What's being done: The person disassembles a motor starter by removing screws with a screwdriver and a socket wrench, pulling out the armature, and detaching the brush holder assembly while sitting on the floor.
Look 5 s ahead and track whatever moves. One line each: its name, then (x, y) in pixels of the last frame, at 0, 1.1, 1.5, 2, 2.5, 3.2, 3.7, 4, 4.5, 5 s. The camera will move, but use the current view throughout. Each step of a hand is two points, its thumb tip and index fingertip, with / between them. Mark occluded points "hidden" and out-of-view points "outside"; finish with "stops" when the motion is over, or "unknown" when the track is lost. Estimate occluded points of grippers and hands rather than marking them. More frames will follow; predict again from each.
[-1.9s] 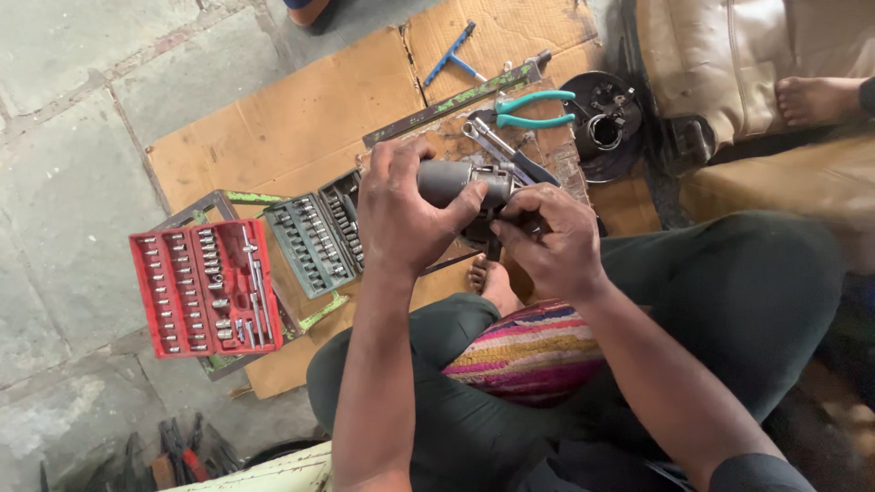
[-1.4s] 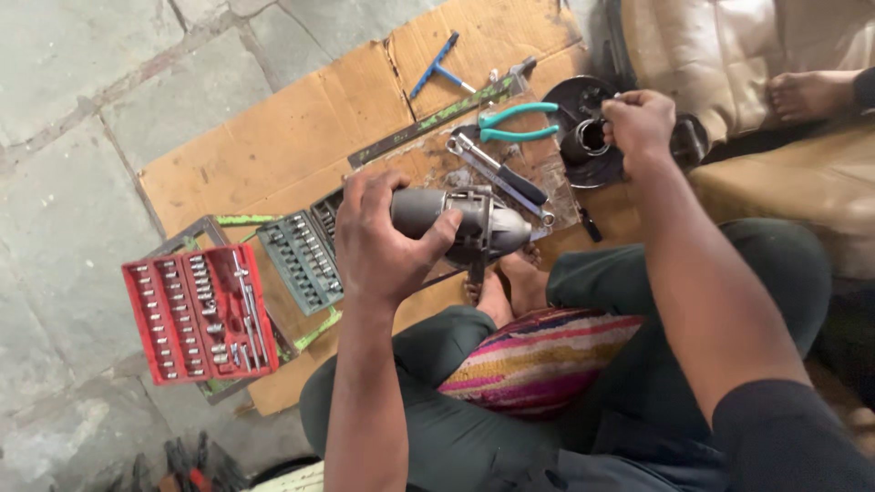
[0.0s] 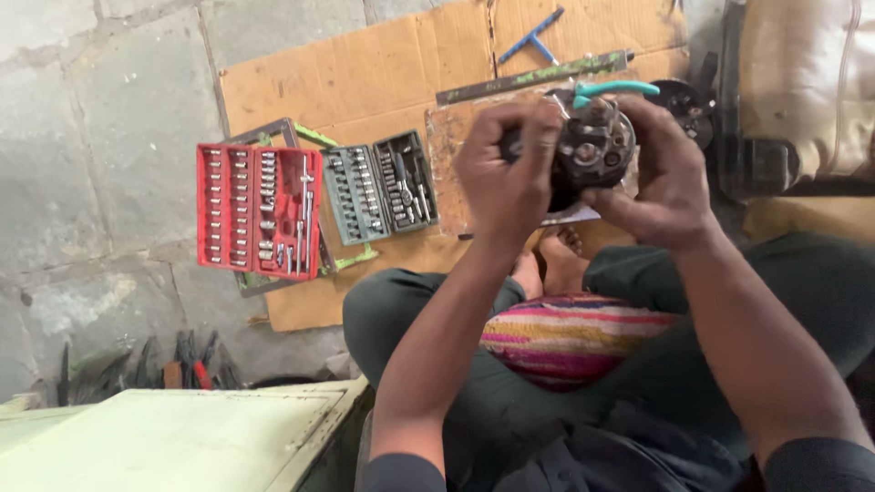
armature with copper windings and pinion: (517, 145) (531, 160) (519, 166) (523, 166) (412, 144) (415, 149) (467, 165) (485, 166) (495, 145) (495, 145)
black cylindrical solenoid: (596, 146) (633, 174) (618, 189) (671, 174) (716, 111) hidden hidden hidden hidden hidden
orange plastic fork lever: hidden (553, 176) (553, 176) (553, 176) (553, 176) (553, 176) (553, 176) (553, 176) (561, 187) (595, 131)
steel solenoid plunger: hidden hidden hidden hidden (596, 186) (596, 186) (596, 186) (602, 196) (605, 196) (676, 162)
metal coil spring: hidden hidden hidden hidden (607, 185) (607, 185) (607, 185) (619, 196) (638, 184) (733, 146)
left hand: (543, 120)/(536, 125) (546, 126)/(558, 134) (507, 122)/(524, 133) (512, 129)/(529, 129) (332, 117)/(349, 117) (361, 143)/(376, 137) (423, 162)/(431, 157) (449, 172)/(455, 167) (503, 173)/(501, 160) (582, 186)/(579, 147)
right hand: (582, 199)/(603, 111) (603, 215)/(623, 145) (593, 219)/(618, 154) (636, 204)/(677, 135) (732, 88)/(722, 100) (651, 102)/(676, 91) (654, 184)/(647, 157) (599, 217)/(615, 177) (620, 201)/(628, 169) (700, 165)/(723, 134)

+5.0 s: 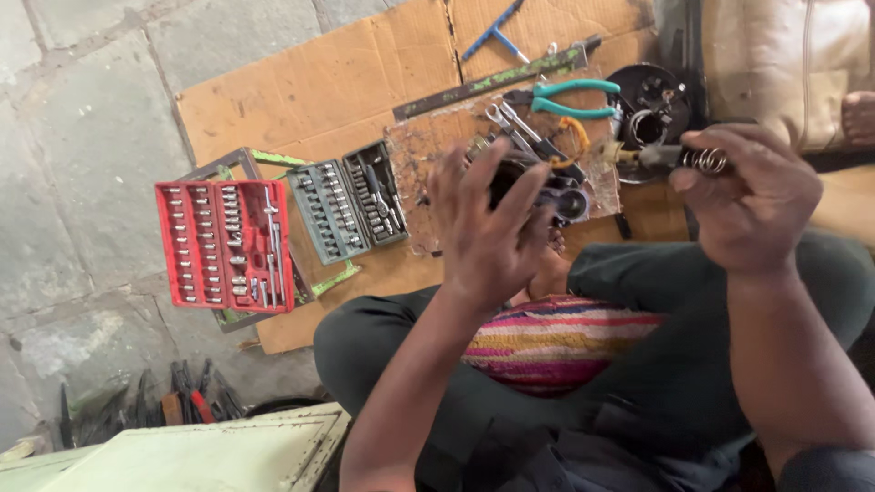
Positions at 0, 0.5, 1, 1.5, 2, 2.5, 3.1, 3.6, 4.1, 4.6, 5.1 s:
armature with copper windings and pinion: (462, 156) (462, 156) (462, 156) (462, 156) (460, 155) (458, 164) (452, 169) (455, 164) (427, 141) (452, 193) (528, 252)
orange plastic fork lever: (576, 139) (576, 139) (576, 139) (576, 139) (572, 112) (661, 121) (622, 71) stops
steel solenoid plunger: (656, 157) (620, 112) (620, 112) (620, 112) (620, 112) (620, 112) (620, 112) (620, 112) hidden hidden hidden
metal coil spring: (706, 160) (719, 112) (667, 100) (652, 94) hidden hidden hidden hidden hidden hidden hidden
left hand: (550, 206)/(542, 167) (534, 153)/(522, 132) (408, 157)/(395, 145) (403, 151)/(382, 133) (450, 183)/(435, 155) (441, 186)/(421, 157) (445, 194)/(422, 153) (451, 184)/(431, 153) (445, 160)/(426, 148) (446, 239)/(471, 186) (524, 312)/(550, 241)
right hand: (674, 176)/(697, 140) (694, 127)/(710, 104) (650, 106)/(664, 98) (654, 94)/(660, 84) (556, 140)/(580, 120) (637, 146)/(654, 146) (685, 92)/(700, 82) (768, 92)/(779, 69) (747, 95)/(760, 74) (638, 144)/(627, 118) (573, 255)/(550, 168)

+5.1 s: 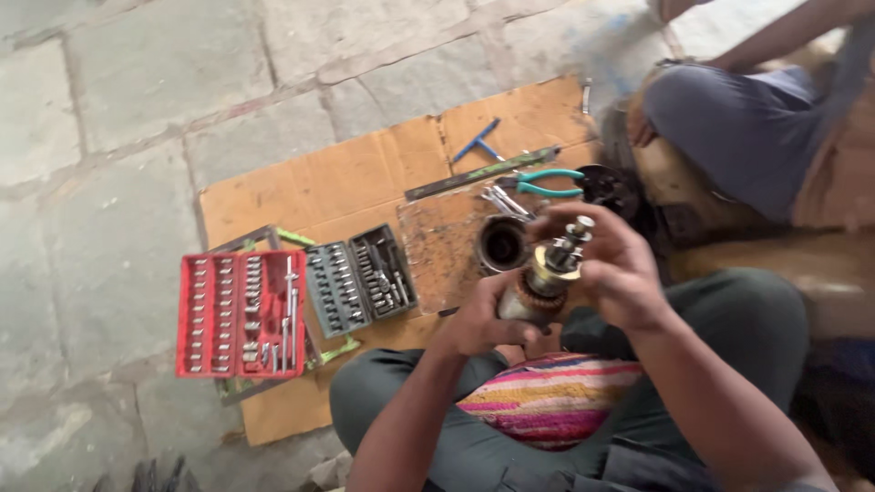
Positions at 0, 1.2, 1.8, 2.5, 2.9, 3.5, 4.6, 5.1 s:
armature with copper windings and pinion: (539, 284) (531, 282) (591, 279) (553, 220) (552, 210) (583, 196) (657, 143) (544, 212)
left hand: (537, 338)/(550, 284) (531, 330)/(539, 286) (576, 372)/(556, 275) (457, 237)/(441, 217) (470, 233)/(451, 213) (533, 200)/(528, 177) (622, 261)/(613, 243) (527, 299)/(462, 231)
right hand: (580, 270)/(553, 217) (577, 303)/(562, 234) (579, 299)/(570, 255) (551, 240)/(566, 190) (549, 237)/(561, 181) (576, 224)/(578, 157) (647, 157)/(660, 117) (545, 226)/(555, 187)

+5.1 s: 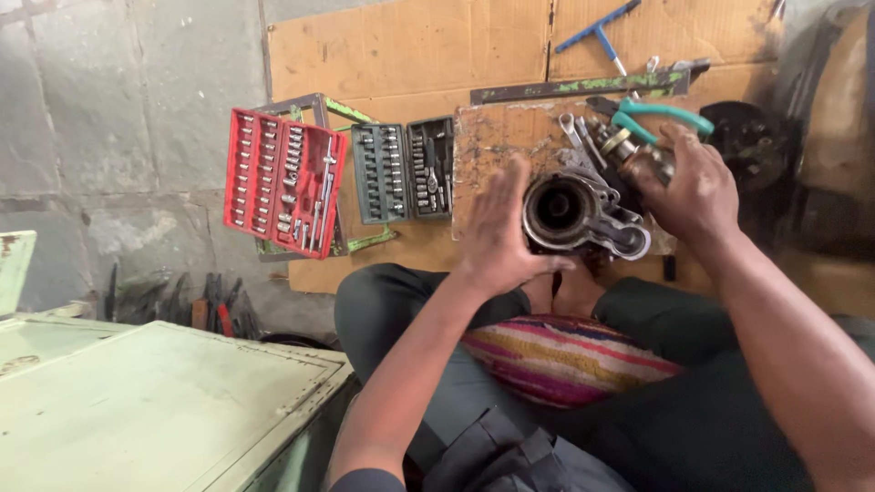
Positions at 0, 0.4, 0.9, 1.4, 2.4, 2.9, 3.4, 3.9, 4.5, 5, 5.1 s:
armature with copper windings and pinion: (640, 159) (627, 160) (637, 248) (599, 254) (621, 291) (659, 397) (630, 388) (588, 361) (577, 355) stops
cast metal drive-end housing: (570, 213) (554, 218) (485, 161) (558, 195) (551, 233) (615, 313) (550, 354) (548, 290) (516, 308) stops
left hand: (571, 263)/(517, 166) (566, 248)/(507, 185) (498, 189)/(451, 158) (541, 223)/(547, 217) (564, 283)/(574, 288) (475, 449)/(467, 257) (511, 409)/(560, 295) (507, 318)/(553, 234) (483, 307)/(536, 257) (481, 316)/(535, 257) (480, 317)/(536, 255)
right hand: (633, 177)/(668, 128) (623, 192)/(654, 156) (648, 287)/(633, 231) (604, 283)/(593, 238) (593, 326)/(628, 249) (682, 441)/(650, 336) (632, 400)/(618, 330) (612, 352)/(564, 321) (587, 352)/(556, 306) (588, 356)/(557, 314) (589, 355)/(557, 314)

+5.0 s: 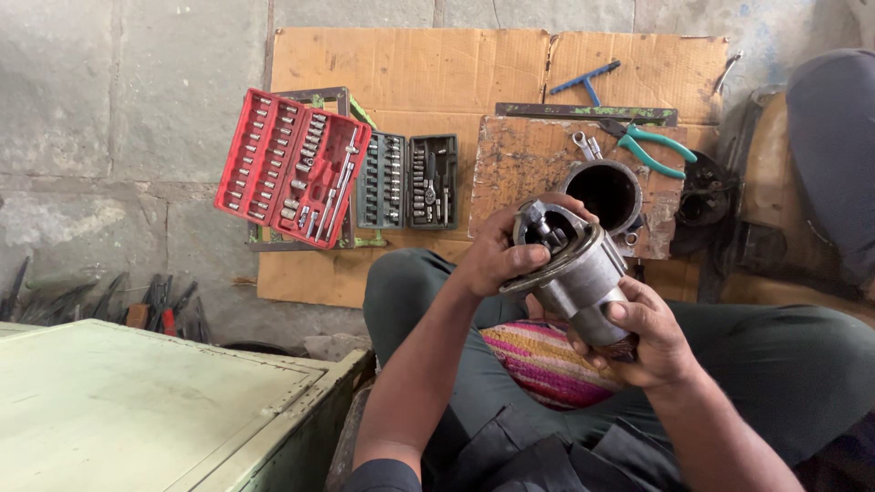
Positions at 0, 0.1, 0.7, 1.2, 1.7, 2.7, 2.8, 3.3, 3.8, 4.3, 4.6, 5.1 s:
armature with copper windings and pinion: (597, 317) (598, 317) (581, 330) (586, 316) (576, 296) (574, 289) (574, 289) (576, 300) (575, 308) (574, 305) (574, 299) (599, 313)
cast metal drive-end housing: (563, 257) (563, 256) (544, 273) (548, 260) (533, 250) (527, 240) (528, 239) (533, 251) (534, 256) (537, 249) (535, 248) (481, 204)
left hand: (544, 255)/(581, 214) (543, 256)/(581, 214) (528, 264)/(557, 212) (528, 255)/(557, 205) (513, 244)/(540, 195) (503, 232)/(533, 194) (506, 233)/(533, 197) (511, 242)/(539, 205) (511, 243)/(539, 209) (517, 241)/(549, 219) (515, 236)/(545, 214) (425, 171)/(478, 160)
right hand: (618, 307)/(576, 283) (619, 306)/(576, 284) (622, 308)/(547, 313) (622, 314)/(563, 304) (609, 318)/(584, 276) (596, 303)/(557, 271) (588, 306)/(554, 272) (590, 320)/(561, 282) (599, 321)/(559, 290) (586, 318)/(564, 283) (584, 313)/(564, 272) (615, 347)/(602, 301)

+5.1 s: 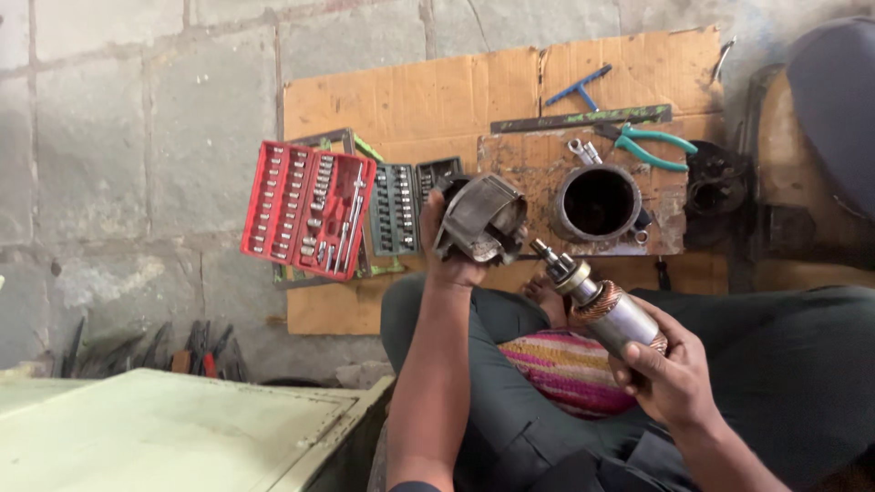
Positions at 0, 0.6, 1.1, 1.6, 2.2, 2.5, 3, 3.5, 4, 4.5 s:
armature with copper windings and pinion: (611, 312) (676, 288) (724, 333) (601, 316) (519, 298) (478, 289) (568, 209) (540, 227) hidden hidden
cast metal drive-end housing: (483, 219) (597, 211) (595, 192) (595, 192) (595, 192) (595, 192) hidden hidden hidden hidden
round metal end cap: hidden hidden hidden hidden hidden (739, 189) (641, 194) (575, 218) stops
left hand: (424, 194)/(475, 178) (537, 192)/(597, 209) (591, 232)/(541, 190) (628, 345)/(609, 296) (541, 318)/(532, 304) (548, 293)/(532, 270) (587, 239)/(556, 184) (576, 254)/(550, 193) (595, 260)/(563, 206) (601, 271)/(568, 204)
right hand: (630, 344)/(615, 299) (674, 330)/(695, 278) (732, 364)/(736, 323) (714, 189)/(730, 164) (692, 213)/(720, 177) (726, 196)/(755, 175) (643, 249)/(668, 138) (579, 280)/(582, 176) (583, 283)/(580, 178) (577, 275)/(577, 180)

